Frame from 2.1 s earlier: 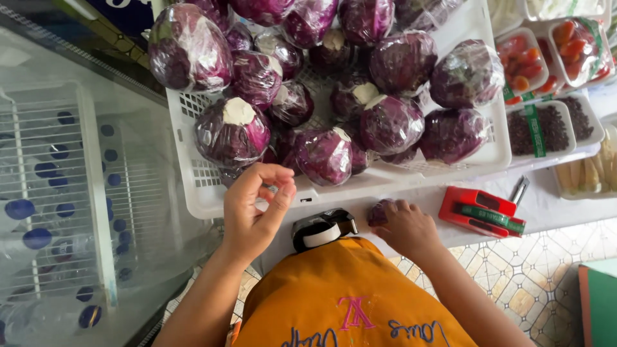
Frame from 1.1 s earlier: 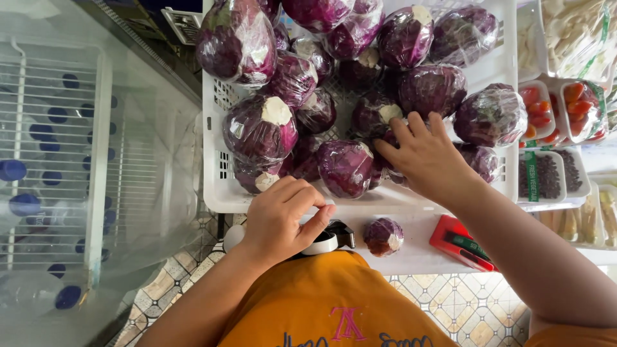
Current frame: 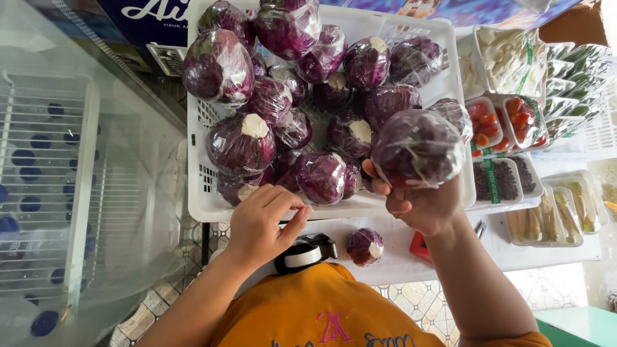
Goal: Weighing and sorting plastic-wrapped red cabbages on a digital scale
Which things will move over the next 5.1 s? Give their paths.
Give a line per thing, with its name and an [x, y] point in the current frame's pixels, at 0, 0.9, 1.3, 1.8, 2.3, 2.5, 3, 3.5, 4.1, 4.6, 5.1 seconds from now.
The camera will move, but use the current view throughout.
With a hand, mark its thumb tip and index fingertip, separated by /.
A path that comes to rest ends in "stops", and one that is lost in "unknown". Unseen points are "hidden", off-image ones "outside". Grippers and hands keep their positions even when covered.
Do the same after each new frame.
plastic-wrapped red cabbage: [417, 148] [249, 218] [257, 222] [250, 221] [249, 223] [252, 218] [311, 168] [334, 108] [345, 113] [339, 134] [339, 134]
plastic-wrapped red cabbage with pale stem: [350, 133] [350, 133] [346, 139] [335, 135] [344, 126] [342, 120] [369, 89] [403, 73] [424, 67] [431, 82] [353, 259]
left hand: [304, 207]/[299, 213] [192, 224]/[272, 175] [210, 219]/[281, 180] [204, 216]/[275, 181] [205, 219]/[276, 184] [211, 214]/[280, 180] [331, 186]/[312, 131] [375, 108]/[333, 80] [377, 128]/[346, 93] [377, 71]/[372, 93] [341, 300]/[347, 214]
right hand: [438, 140]/[376, 152] [352, 206]/[336, 196] [339, 153]/[331, 145] [326, 148]/[320, 145] [355, 146]/[322, 136] [351, 141]/[324, 117] [352, 116]/[387, 62] [392, 88]/[431, 51] [425, 77]/[456, 51] [424, 107]/[456, 51] [416, 248]/[405, 219]

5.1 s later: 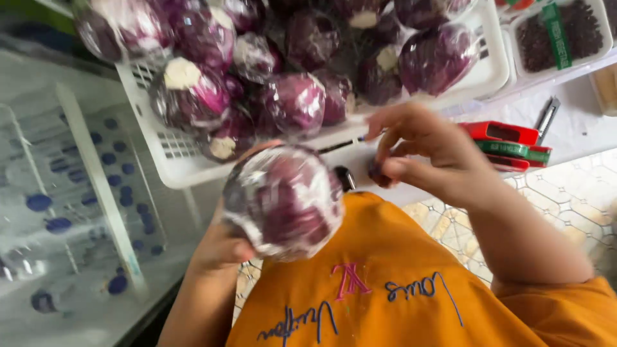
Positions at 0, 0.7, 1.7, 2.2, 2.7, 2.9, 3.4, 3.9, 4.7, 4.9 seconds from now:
plastic-wrapped red cabbage with pale stem: [284, 201] [244, 244] [283, 227] [287, 224] [291, 238] [297, 240] [312, 255] [309, 261] [317, 255] [321, 251]
small plastic-wrapped red cabbage: [384, 172] [402, 161] [406, 168] stops
left hand: [251, 256]/[279, 148] [190, 247]/[225, 219] [241, 225]/[276, 209] [242, 221]/[277, 207] [246, 234]/[286, 220] [255, 235]/[295, 220] [305, 238]/[313, 214] [281, 232]/[311, 209] [324, 258]/[317, 216] [326, 257]/[316, 216]
right hand: [387, 166]/[374, 131] [392, 177]/[411, 143] [346, 183]/[351, 187] [351, 191]/[359, 197] [351, 184]/[353, 185] [360, 180]/[365, 177] [322, 261]/[335, 270] [296, 269]/[306, 282] [317, 250]/[333, 265] [327, 242]/[337, 247]

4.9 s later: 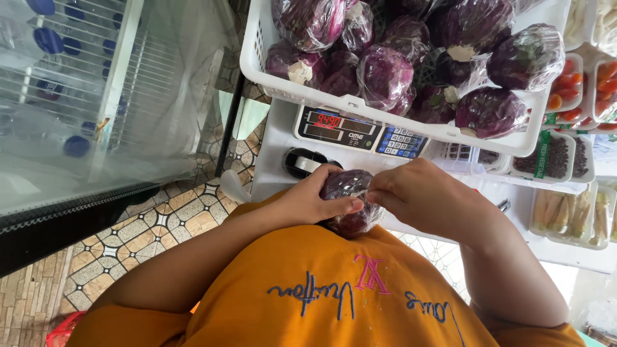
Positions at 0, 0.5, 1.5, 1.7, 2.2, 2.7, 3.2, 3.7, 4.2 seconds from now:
plastic-wrapped red cabbage with pale stem: [351, 202] [349, 202] [348, 203] [349, 202] [348, 202] [355, 186] [368, 182] [383, 189] [374, 185]
left hand: [359, 207]/[344, 176] [355, 203]/[340, 175] [342, 201]/[344, 175] [339, 189]/[345, 175] [365, 183]/[352, 181] [349, 144]/[358, 188] [344, 155]/[368, 207] [351, 159]/[343, 178] [351, 169]/[373, 146]
right hand: [374, 191]/[372, 203] [378, 197]/[367, 135] [356, 179]/[350, 141] [365, 174]/[341, 156] [368, 169]/[348, 154] [379, 158]/[357, 147] [400, 152]/[373, 141] [407, 160]/[380, 160] [441, 186]/[407, 160]

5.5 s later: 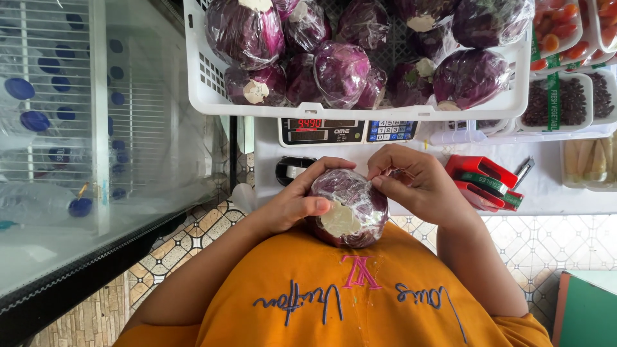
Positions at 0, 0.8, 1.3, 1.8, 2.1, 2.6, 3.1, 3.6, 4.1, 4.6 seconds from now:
plastic-wrapped red cabbage with pale stem: [348, 208] [349, 210] [349, 210] [342, 214] [327, 216] [325, 212] stops
left hand: [326, 207]/[351, 168] [331, 216]/[351, 170] [333, 214]/[352, 171] [325, 212]/[339, 178] [313, 204]/[318, 186] [354, 197]/[345, 190] [345, 167]/[349, 174] [344, 164]/[345, 174] [344, 165]/[343, 175] [339, 168]/[339, 180]
right hand: [374, 178]/[371, 178] [379, 183]/[373, 171] [392, 166]/[389, 169] [383, 203]/[381, 204] [361, 192]/[358, 195] [357, 175]/[356, 176] [360, 173]/[356, 167] [353, 170]/[354, 170] [351, 171]/[353, 170] [392, 144]/[389, 144]

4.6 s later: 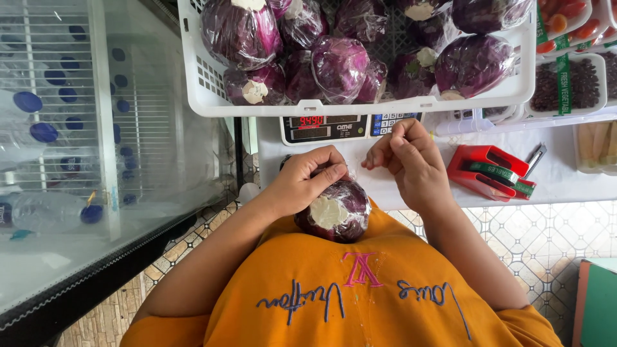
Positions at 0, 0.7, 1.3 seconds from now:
left hand: [343, 166]/[344, 178] [342, 169]/[342, 179] [327, 191]/[331, 197]
right hand: [396, 139]/[393, 139] [378, 160]/[375, 163] [375, 211]/[364, 211]

